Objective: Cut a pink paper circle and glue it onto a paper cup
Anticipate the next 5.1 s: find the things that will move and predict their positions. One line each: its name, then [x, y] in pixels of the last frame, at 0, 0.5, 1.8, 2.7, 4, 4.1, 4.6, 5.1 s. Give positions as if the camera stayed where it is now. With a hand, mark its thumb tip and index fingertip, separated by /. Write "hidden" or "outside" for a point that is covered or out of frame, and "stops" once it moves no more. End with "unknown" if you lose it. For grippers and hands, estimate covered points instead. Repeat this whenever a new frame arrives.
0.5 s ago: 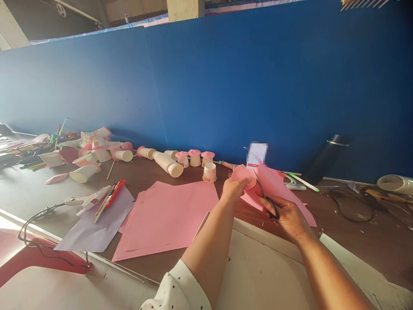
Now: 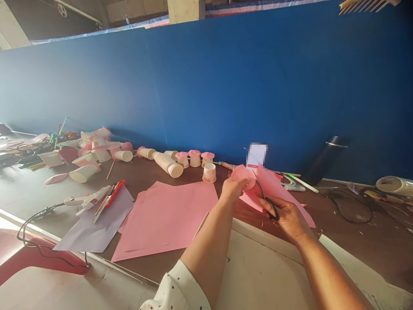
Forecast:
pink paper sheet with a cut edge: [277, 190] [278, 189] [285, 195] [291, 192] [291, 191] [292, 191] [291, 199] [292, 199]
right hand: [260, 202]/[260, 208] [260, 202]/[256, 200] [259, 202]/[256, 202] [259, 201]/[256, 200] [258, 201]/[256, 203] [258, 201]/[255, 203] [259, 200]/[255, 197] [259, 199]/[258, 205]

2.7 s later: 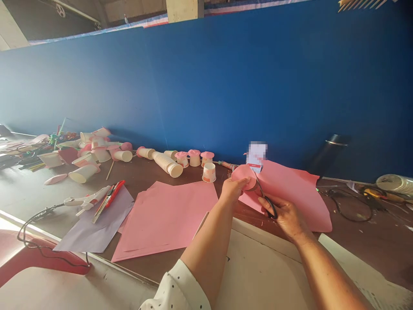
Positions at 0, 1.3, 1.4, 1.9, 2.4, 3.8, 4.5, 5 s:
pink paper sheet with a cut edge: [290, 191] [290, 190] [291, 190] [291, 198] [291, 198] [291, 200] stops

